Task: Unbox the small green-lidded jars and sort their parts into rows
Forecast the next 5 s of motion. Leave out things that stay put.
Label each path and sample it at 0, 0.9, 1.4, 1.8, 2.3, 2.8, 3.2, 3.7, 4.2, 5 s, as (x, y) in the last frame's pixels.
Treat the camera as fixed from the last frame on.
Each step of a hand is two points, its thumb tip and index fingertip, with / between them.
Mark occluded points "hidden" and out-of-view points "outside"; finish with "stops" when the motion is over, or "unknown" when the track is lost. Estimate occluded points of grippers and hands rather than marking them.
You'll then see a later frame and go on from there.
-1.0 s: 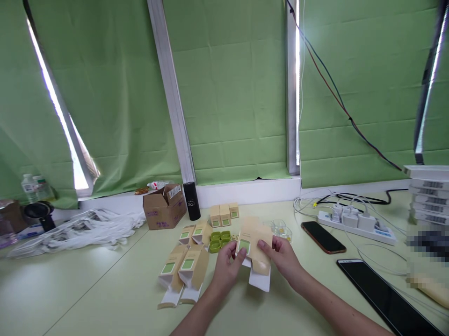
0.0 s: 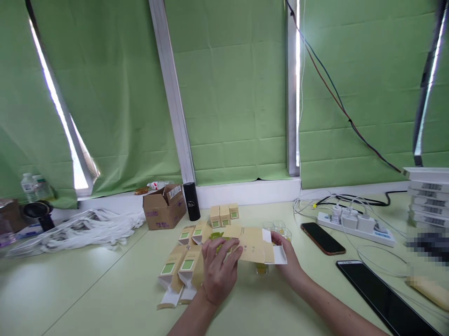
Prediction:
opened beige carton with green label: (251, 245) (240, 216) (267, 204) (268, 212) stops
green jar lid: (261, 266) (261, 266) (261, 266) (261, 266) (261, 266) (261, 257) (263, 253) (268, 245) (255, 250) (246, 249)
clear jar base: (261, 272) (261, 272) (261, 272) (261, 272) (261, 272) (260, 268) (260, 261) (269, 254) (262, 256) (257, 252)
small yellow plastic loop: hidden hidden hidden hidden hidden hidden (263, 243) (255, 245) (247, 246) (239, 247)
left hand: (236, 251)/(243, 252) (234, 237)/(234, 238) (240, 241)/(239, 245) (240, 242)/(240, 246) (242, 246)/(241, 247) (238, 250)/(242, 250) (238, 244)/(240, 250) (241, 245)/(243, 252) (249, 249)/(249, 247) (241, 244)/(240, 250)
right hand: (260, 245)/(259, 238) (250, 218)/(255, 218) (272, 203)/(274, 202) (274, 212)/(277, 210) (279, 206)/(277, 204) (265, 267)/(259, 245) (262, 263)/(259, 248) (276, 246)/(265, 239) (257, 263)/(260, 244) (254, 261)/(252, 244)

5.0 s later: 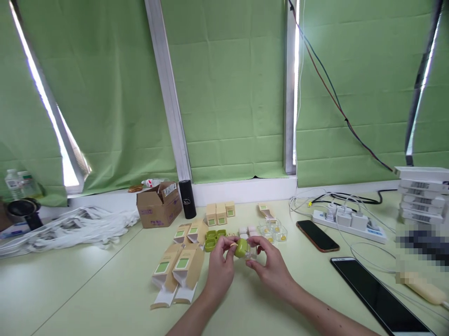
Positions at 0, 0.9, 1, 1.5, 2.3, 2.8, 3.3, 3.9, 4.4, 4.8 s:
green jar lid: (241, 247) (224, 238) (225, 238) (226, 239) (228, 240) (237, 251) (240, 257) (253, 244) (244, 250) (244, 252)
clear jar base: (252, 250) (253, 250) (269, 240) (286, 240) (287, 244) stops
pale pink rounded insert: hidden (230, 238) (231, 238) (232, 239) (235, 240) (242, 250) (247, 255) (259, 243) (251, 250) (251, 253)
small yellow plastic loop: (234, 245) (216, 236) (217, 236) hidden hidden hidden hidden hidden hidden hidden
left hand: (236, 242)/(235, 248) (222, 233)/(220, 238) (222, 233)/(220, 238) (224, 233)/(221, 239) (227, 236)/(223, 241) (235, 247)/(231, 250) (241, 249)/(237, 255) (236, 239)/(233, 243) (249, 252)/(248, 241) (249, 254)/(251, 244)
right hand: (249, 260)/(247, 242) (261, 259)/(253, 241) (268, 247)/(262, 231) (301, 245)/(287, 235) (302, 243)/(287, 232) (261, 250)/(249, 238) (255, 260)/(243, 251) (257, 242)/(253, 242) (254, 257)/(246, 246) (254, 259)/(245, 246)

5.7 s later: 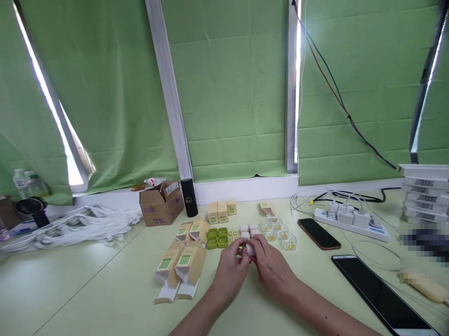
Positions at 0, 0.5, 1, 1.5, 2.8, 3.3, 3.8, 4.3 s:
green jar lid: (244, 248) (249, 252) (254, 249) (253, 245) hidden (253, 247) (254, 245) (249, 256)
pale pink rounded insert: (250, 249) (250, 245) (247, 248) (249, 247) (252, 248) (248, 247) (246, 243) (225, 230)
left hand: (247, 251)/(253, 243) (247, 245)/(248, 238) (248, 253)/(251, 240) (247, 252)/(252, 242) (249, 253)/(256, 243) (243, 253)/(250, 241) (241, 249)/(246, 238) (224, 232)/(224, 226)
right hand: (257, 254)/(247, 243) (256, 255)/(251, 237) (255, 255)/(248, 242) (254, 247)/(247, 239) (256, 246)/(245, 239) (257, 254)/(247, 240) (257, 251)/(250, 237) (257, 266)/(249, 251)

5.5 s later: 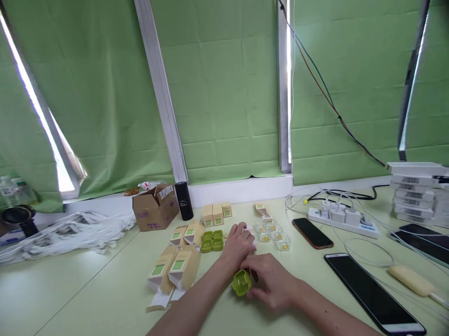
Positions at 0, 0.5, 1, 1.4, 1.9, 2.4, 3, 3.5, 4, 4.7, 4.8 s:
green jar lid: (242, 283) (243, 282) (241, 265) (244, 254) (241, 248) (246, 250) (249, 252) (246, 253) stops
small yellow plastic loop: hidden hidden (241, 266) (244, 254) (245, 254) (246, 251) (240, 252) (238, 253) (238, 255) (244, 252) (243, 253)
left hand: (254, 244)/(256, 246) (253, 246)/(256, 240) (231, 239)/(234, 241) (236, 265)/(241, 248) (237, 257)/(237, 249) (242, 253)/(243, 260) (238, 257)/(240, 251) (236, 254)/(239, 254) (238, 255)/(240, 257) (242, 260)/(240, 243) (243, 262)/(242, 243)
right hand: (250, 297)/(241, 279) (251, 295)/(241, 279) (251, 278)/(241, 260) (248, 262)/(246, 245) (248, 265)/(245, 241) (249, 260)/(246, 244) (249, 262)/(245, 243) (248, 264)/(242, 246) (247, 265)/(239, 248) (250, 261)/(241, 242) (251, 261)/(241, 244)

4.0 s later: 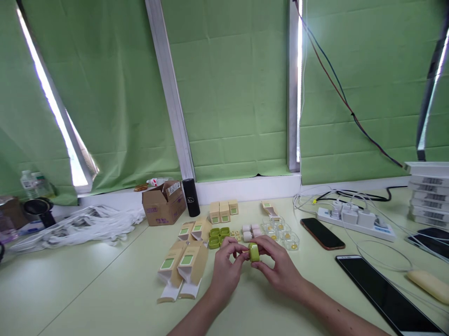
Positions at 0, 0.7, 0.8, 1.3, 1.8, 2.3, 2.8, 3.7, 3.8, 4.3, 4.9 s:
green jar lid: (254, 252) (253, 249) (252, 249) (254, 253) (255, 255) (254, 252) (253, 250) (242, 239) (241, 236) (228, 232) (225, 240)
small yellow plastic loop: (247, 251) (253, 249) (252, 249) hidden hidden hidden (253, 251) (264, 233) (264, 233) (252, 263) (252, 262)
left hand: (247, 251)/(249, 254) (251, 257)/(249, 239) (252, 258)/(251, 240) (253, 263)/(253, 246) (254, 263)/(256, 247) (251, 261)/(252, 246) (247, 257)/(249, 243) (239, 245)/(240, 239) (237, 240)/(237, 240) (225, 232)/(225, 240) (222, 244)/(229, 250)
right hand: (256, 262)/(249, 244) (259, 258)/(250, 238) (260, 258)/(251, 241) (263, 254)/(249, 248) (264, 253)/(255, 258) (264, 252)/(258, 257) (263, 258)/(255, 259) (267, 235)/(267, 238) (267, 236)/(267, 238) (260, 261)/(256, 266) (262, 263)/(257, 267)

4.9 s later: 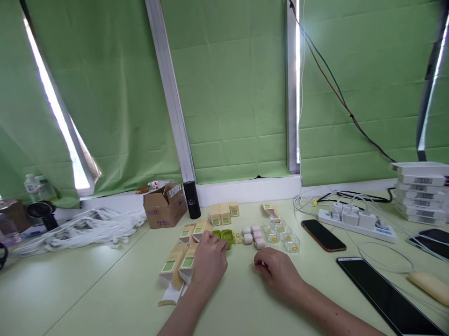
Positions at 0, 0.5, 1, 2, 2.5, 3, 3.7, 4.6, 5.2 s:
green jar lid: (226, 243) (226, 254) (227, 256) (226, 255) (226, 255) (226, 255) (226, 255) (226, 255) hidden
small yellow plastic loop: (253, 264) (248, 255) (239, 246) (240, 248) (240, 248) (240, 248) (240, 248) hidden hidden
closed beige carton with green label: (234, 210) (234, 210) (234, 210) (234, 210) (234, 210) (236, 209) (242, 208) (247, 261) (246, 261)
left hand: (222, 247)/(229, 252) (212, 265)/(219, 271) (214, 264)/(222, 269) (217, 231)/(224, 227) (231, 215)/(230, 202) (237, 211)/(234, 205) (240, 208)/(239, 201) (234, 252)/(237, 240) (240, 271)/(238, 241)
right hand: (263, 265)/(258, 269) (256, 251)/(252, 259) (246, 246)/(243, 251) (253, 278)/(248, 280) (252, 281)/(247, 281) (251, 282)/(246, 278) (252, 276)/(249, 276) (264, 261)/(268, 270) (263, 252)/(268, 263)

